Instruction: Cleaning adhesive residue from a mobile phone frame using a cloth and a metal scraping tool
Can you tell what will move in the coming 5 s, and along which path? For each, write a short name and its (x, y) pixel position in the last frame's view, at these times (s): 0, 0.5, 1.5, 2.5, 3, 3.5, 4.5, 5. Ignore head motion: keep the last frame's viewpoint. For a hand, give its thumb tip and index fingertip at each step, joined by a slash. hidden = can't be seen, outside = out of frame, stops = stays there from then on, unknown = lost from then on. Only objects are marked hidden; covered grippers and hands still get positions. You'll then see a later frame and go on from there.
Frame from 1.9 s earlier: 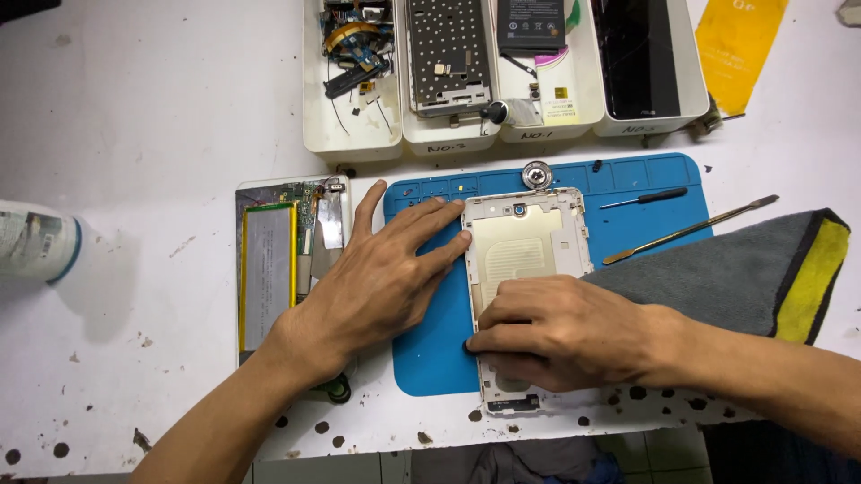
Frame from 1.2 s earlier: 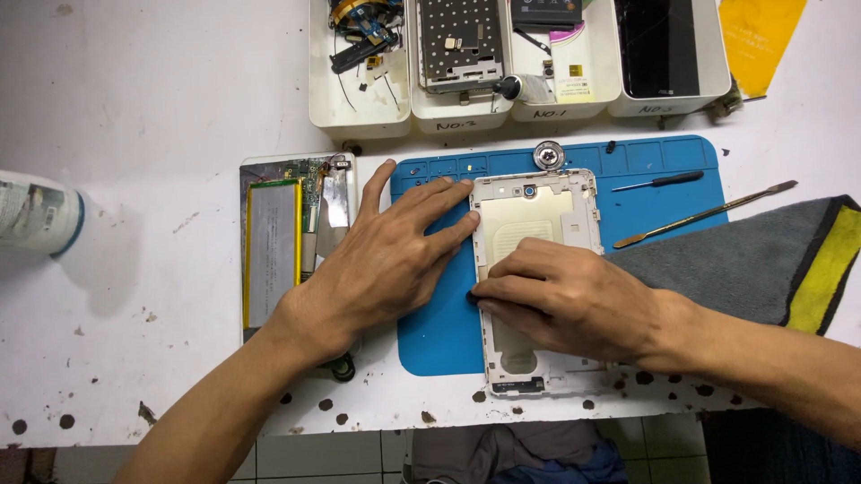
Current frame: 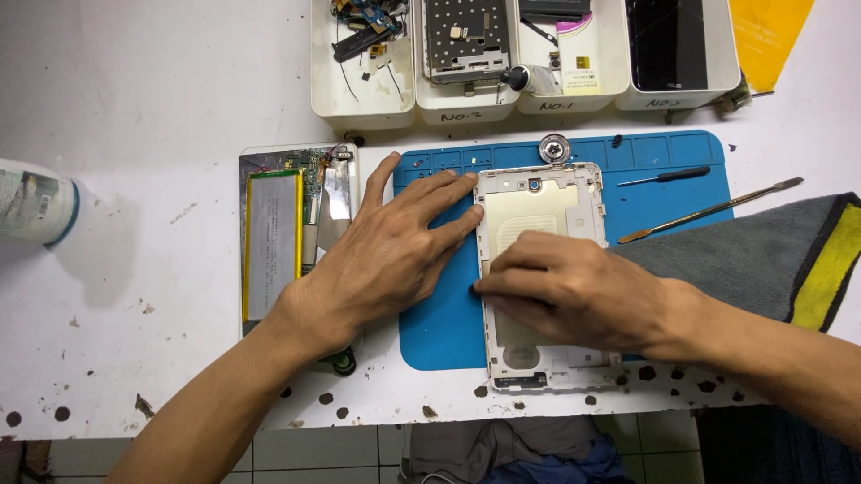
right hand: (489, 304)/(475, 288) (486, 282)/(474, 266) (490, 308)/(475, 289) (494, 344)/(481, 327) (494, 359)/(486, 343) (494, 358)/(490, 344) (494, 340)/(484, 325) (491, 318)/(483, 303)

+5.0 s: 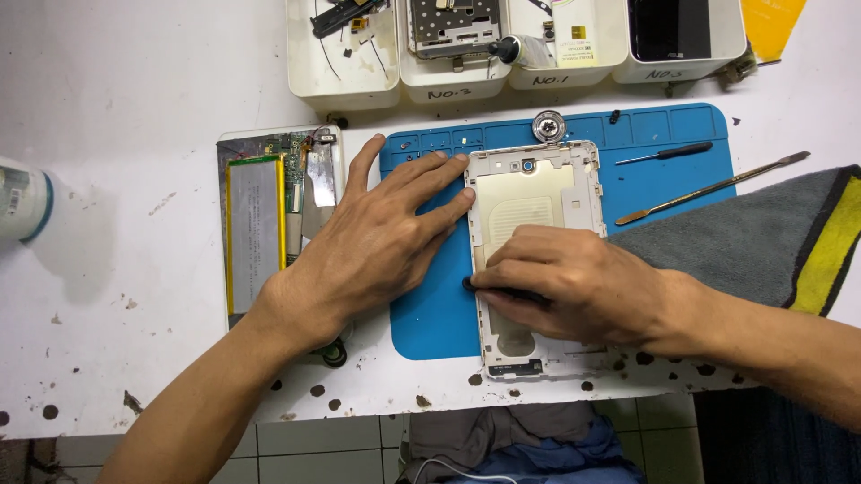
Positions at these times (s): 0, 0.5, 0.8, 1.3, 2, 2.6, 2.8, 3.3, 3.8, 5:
right hand: (481, 306)/(472, 291) (480, 303)/(470, 287) (482, 326)/(473, 311) (479, 322)/(473, 308) (479, 313)/(471, 300) (479, 324)/(474, 306) (483, 354)/(478, 339) (482, 345)/(478, 334) stops

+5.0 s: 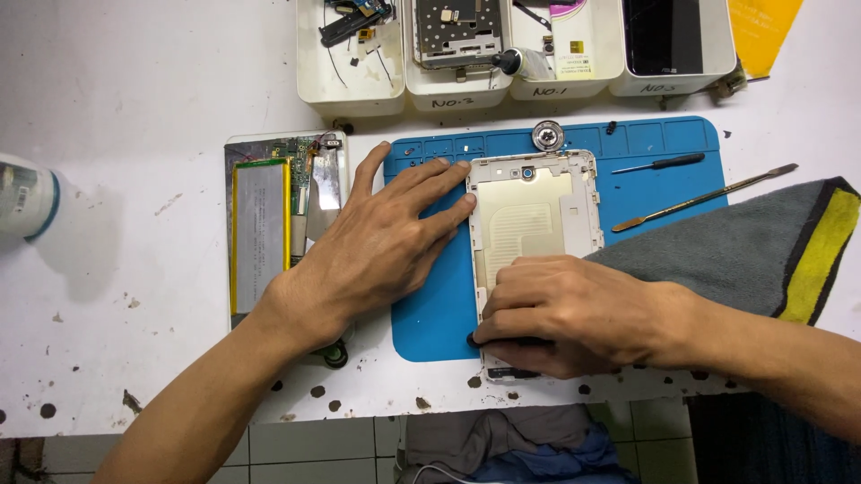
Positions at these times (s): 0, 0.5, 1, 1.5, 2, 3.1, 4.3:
right hand: (484, 345)/(476, 335) (477, 312)/(469, 297) (480, 342)/(473, 326) (486, 304)/(472, 288) (488, 302)/(473, 286) (487, 298)/(473, 283) (489, 347)/(473, 335)

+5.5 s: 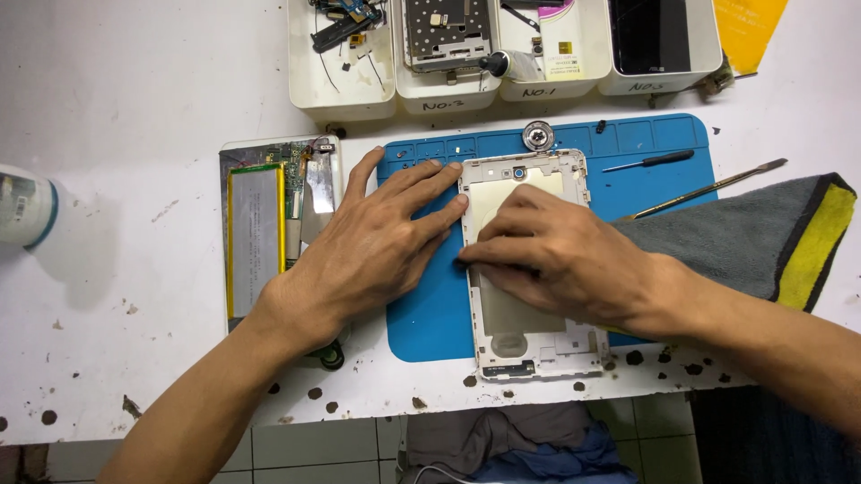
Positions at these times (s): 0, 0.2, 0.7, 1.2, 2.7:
right hand: (477, 271)/(457, 253) (472, 273)/(456, 259) (472, 273)/(456, 260) (470, 232)/(457, 217) (468, 259)/(455, 251)

